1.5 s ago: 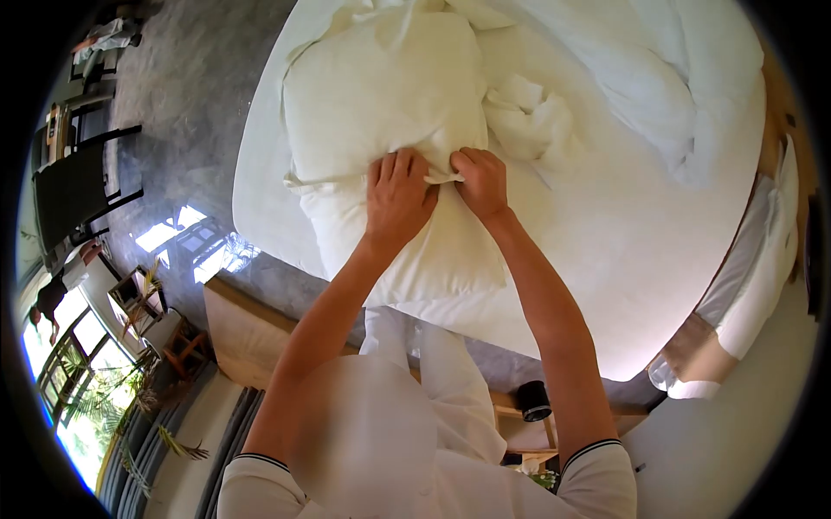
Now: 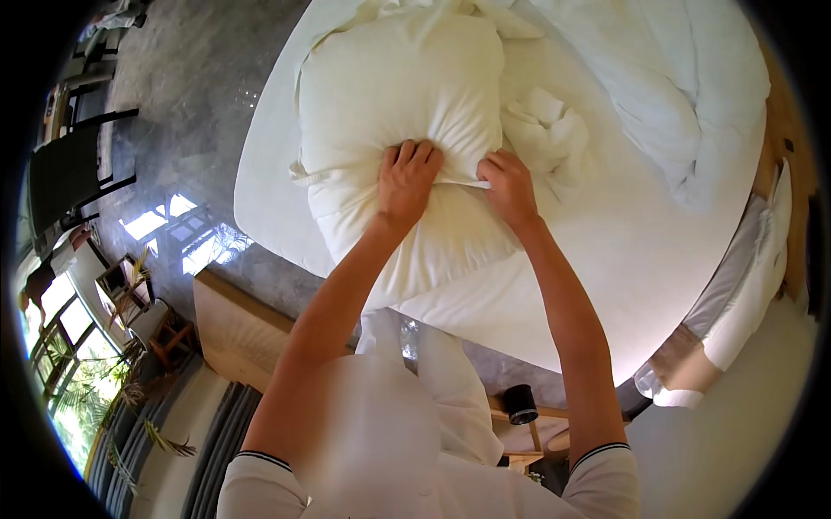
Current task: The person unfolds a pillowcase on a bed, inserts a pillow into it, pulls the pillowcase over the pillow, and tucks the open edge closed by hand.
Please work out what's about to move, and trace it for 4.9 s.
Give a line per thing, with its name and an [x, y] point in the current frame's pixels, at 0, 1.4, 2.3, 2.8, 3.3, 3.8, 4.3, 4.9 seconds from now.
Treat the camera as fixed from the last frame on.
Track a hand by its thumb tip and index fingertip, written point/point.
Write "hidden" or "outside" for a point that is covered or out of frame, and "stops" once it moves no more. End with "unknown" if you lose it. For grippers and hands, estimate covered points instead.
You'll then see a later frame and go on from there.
white pillowcase: [400, 101] [254, 132] [249, 156] [247, 164] [272, 154] [271, 160] [260, 150] [277, 160]
white pillow: [422, 231] [347, 359] [298, 282] [293, 291] [319, 283] [316, 287] [309, 278] [335, 290]
left hand: [422, 166]/[434, 155] [311, 277]/[267, 248] [264, 249]/[232, 214] [254, 243]/[251, 231] [298, 250]/[280, 227] [290, 248]/[279, 234] [284, 225]/[282, 214] [334, 247]/[316, 201]
right hand: [488, 178]/[488, 175] [291, 297]/[286, 304] [309, 221]/[285, 183] [288, 249]/[274, 227] [309, 249]/[289, 214] [316, 227]/[302, 216] [284, 206]/[279, 205] [354, 221]/[343, 214]

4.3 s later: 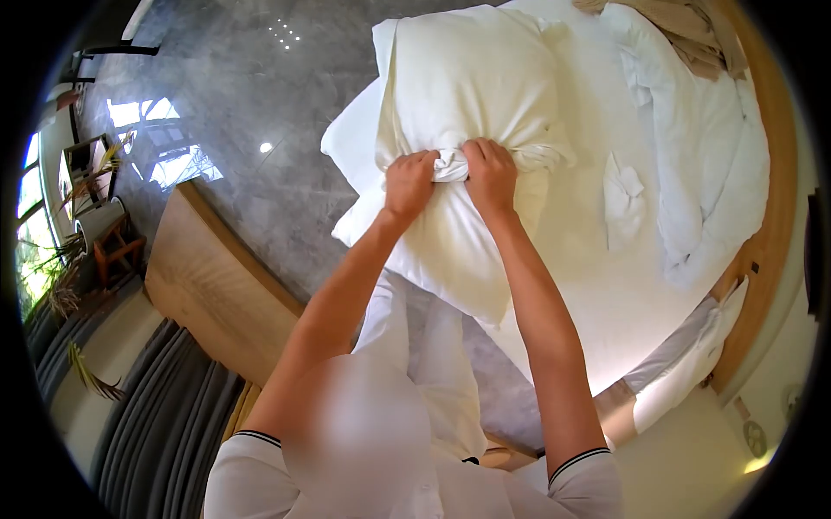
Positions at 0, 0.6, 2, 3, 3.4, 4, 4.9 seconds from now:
white pillowcase: [465, 91] [476, 111] [541, 144] [554, 155] [556, 160] [546, 142] [533, 131]
white pillow: [448, 236] [468, 257] [540, 267] [551, 275] [554, 271] [536, 264] [512, 257]
left hand: [428, 172]/[436, 160] [483, 217]/[505, 171] [550, 216]/[562, 206] [566, 227]/[586, 213] [548, 218]/[587, 201] [529, 219]/[548, 195] [476, 206]/[502, 179]
right hand: [466, 157]/[469, 154] [510, 203]/[510, 193] [565, 219]/[570, 206] [584, 205]/[587, 211] [579, 223]/[590, 217] [559, 205]/[561, 199] [529, 184]/[526, 175]

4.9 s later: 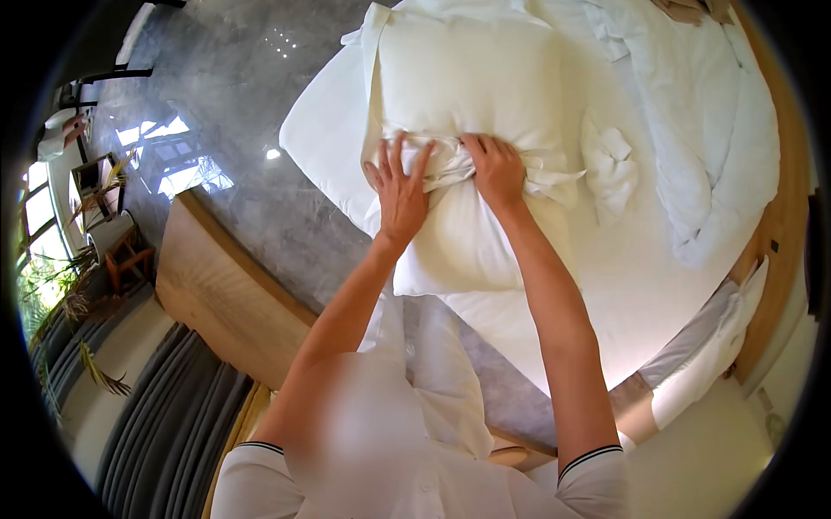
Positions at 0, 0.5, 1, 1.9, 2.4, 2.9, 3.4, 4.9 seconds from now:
white pillowcase: [467, 91] [469, 88] [457, 86] [456, 91] [461, 92] [467, 91] [473, 94] [501, 102]
white pillow: [461, 234] [451, 230] [443, 231] [436, 233] [445, 234] [466, 236] [486, 235] [510, 239]
left hand: [418, 181]/[437, 146] [420, 152]/[431, 135] [417, 181]/[410, 138] [413, 164]/[412, 135] [407, 167]/[401, 137] [461, 187]/[472, 148] [465, 157]/[477, 149] [529, 161]/[546, 155]
right hand: [473, 149]/[468, 140] [467, 161]/[446, 128] [461, 155]/[446, 134] [437, 161]/[431, 145] [494, 192]/[485, 159] [490, 163]/[489, 146] [527, 204]/[537, 161] [547, 181]/[555, 172]

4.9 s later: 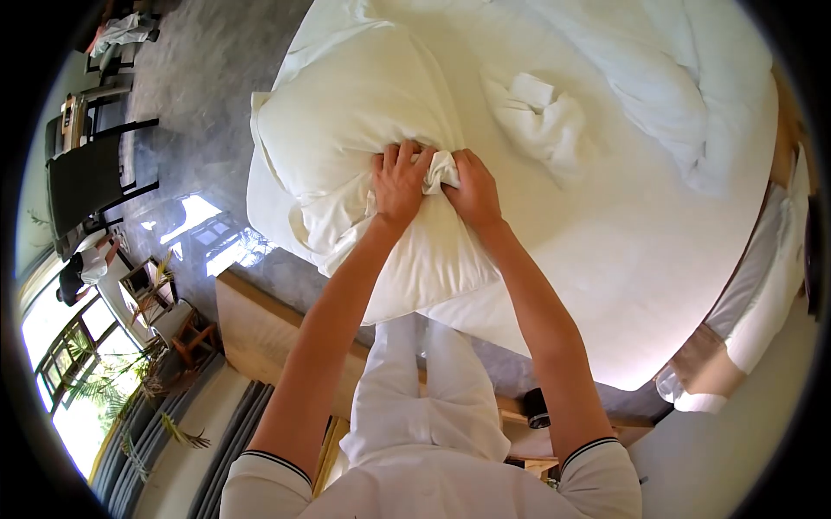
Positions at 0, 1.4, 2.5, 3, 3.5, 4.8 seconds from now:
white pillowcase: [357, 130] [273, 135] [264, 206] [268, 204] [272, 210] [305, 209]
white pillow: [426, 253] [351, 335] [321, 306] [321, 309] [339, 311] [370, 290]
left hand: [418, 167]/[432, 152] [290, 279]/[269, 264] [302, 288]/[291, 267] [299, 263]/[299, 258] [331, 282]/[314, 263] [310, 280]/[298, 268]
right hand: [452, 176]/[454, 163] [320, 274]/[272, 241] [341, 315]/[331, 284] [341, 308]/[324, 276] [361, 266]/[328, 237] [403, 223]/[384, 217]

